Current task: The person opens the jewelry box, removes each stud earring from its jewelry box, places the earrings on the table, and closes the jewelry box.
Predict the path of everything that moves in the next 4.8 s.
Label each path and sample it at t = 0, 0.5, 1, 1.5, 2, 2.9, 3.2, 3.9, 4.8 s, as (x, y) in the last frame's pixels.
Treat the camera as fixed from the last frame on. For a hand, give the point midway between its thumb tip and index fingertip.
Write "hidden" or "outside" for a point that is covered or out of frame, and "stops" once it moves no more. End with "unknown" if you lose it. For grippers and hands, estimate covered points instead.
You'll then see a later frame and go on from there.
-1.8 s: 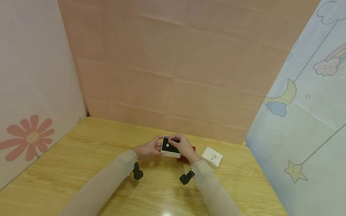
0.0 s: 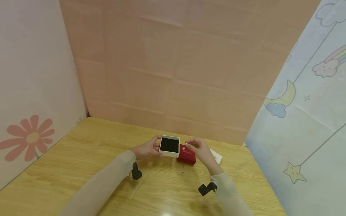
silver stud earring: (184, 149) (184, 159) (178, 171) stops
right hand: (188, 145) (187, 157) (182, 170) (181, 173) (181, 174) (185, 167) (191, 158) (214, 148) (216, 158)

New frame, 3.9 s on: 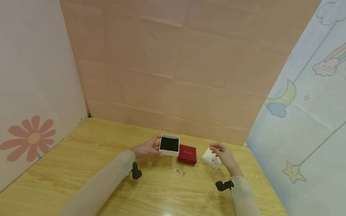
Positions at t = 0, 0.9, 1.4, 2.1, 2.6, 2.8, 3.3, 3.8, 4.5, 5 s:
white jewelry box base with black insert: (169, 145) (169, 146) (170, 146) (170, 147) (170, 147) (170, 147) (171, 148) (170, 149) (170, 154) (171, 156)
white box lid with flower print: (211, 159) (211, 158) (211, 158) (211, 158) (211, 157) (212, 151) (200, 141) (181, 141) (172, 144) (173, 146)
right hand: (214, 148) (216, 158) (217, 161) (217, 162) (217, 159) (216, 153) (206, 144) (187, 143) (177, 145) (177, 147)

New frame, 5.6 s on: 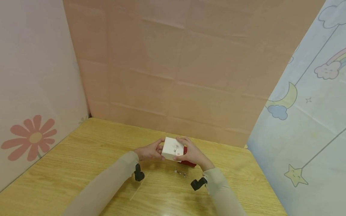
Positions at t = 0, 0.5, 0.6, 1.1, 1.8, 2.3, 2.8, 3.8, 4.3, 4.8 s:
white jewelry box base with black insert: (171, 158) (170, 158) (170, 158) (170, 158) (171, 159) (171, 158) (170, 158) (162, 159) stops
white box lid with flower print: (173, 148) (172, 149) (172, 149) (172, 150) (172, 150) (173, 149) (171, 149) (163, 151) stops
left hand: (168, 151) (168, 152) (168, 152) (168, 152) (168, 153) (169, 151) (166, 151) (158, 152) (157, 151) (159, 148)
right hand: (176, 149) (176, 150) (176, 150) (176, 150) (187, 143) (206, 146) (210, 155) stops

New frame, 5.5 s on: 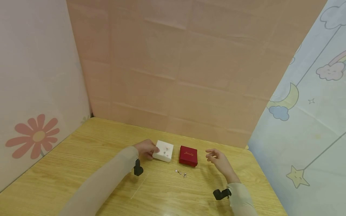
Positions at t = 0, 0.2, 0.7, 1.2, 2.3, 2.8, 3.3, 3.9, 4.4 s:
left hand: (160, 153) (159, 154) (159, 154) (157, 149) (176, 143) (181, 147) stops
right hand: (210, 154) (209, 154) (209, 154) (209, 155) (208, 156) (208, 156) (206, 156) (199, 159) (197, 158)

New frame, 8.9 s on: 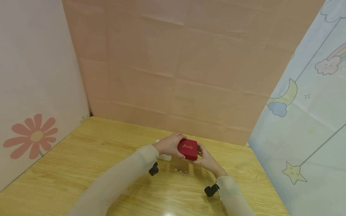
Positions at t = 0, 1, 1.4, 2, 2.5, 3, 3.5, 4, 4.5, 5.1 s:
red box lid with gold lettering: (188, 148) (188, 147) (187, 148) (188, 145) (183, 135) (163, 125) (144, 131) (143, 140) stops
red jewelry box base with black insert: (190, 158) (189, 158) (188, 158) (188, 156) (189, 151) (189, 150) stops
left hand: (189, 150) (189, 149) (189, 150) (189, 147) (184, 137) (163, 127) (143, 133) (141, 142) (141, 144) (146, 138)

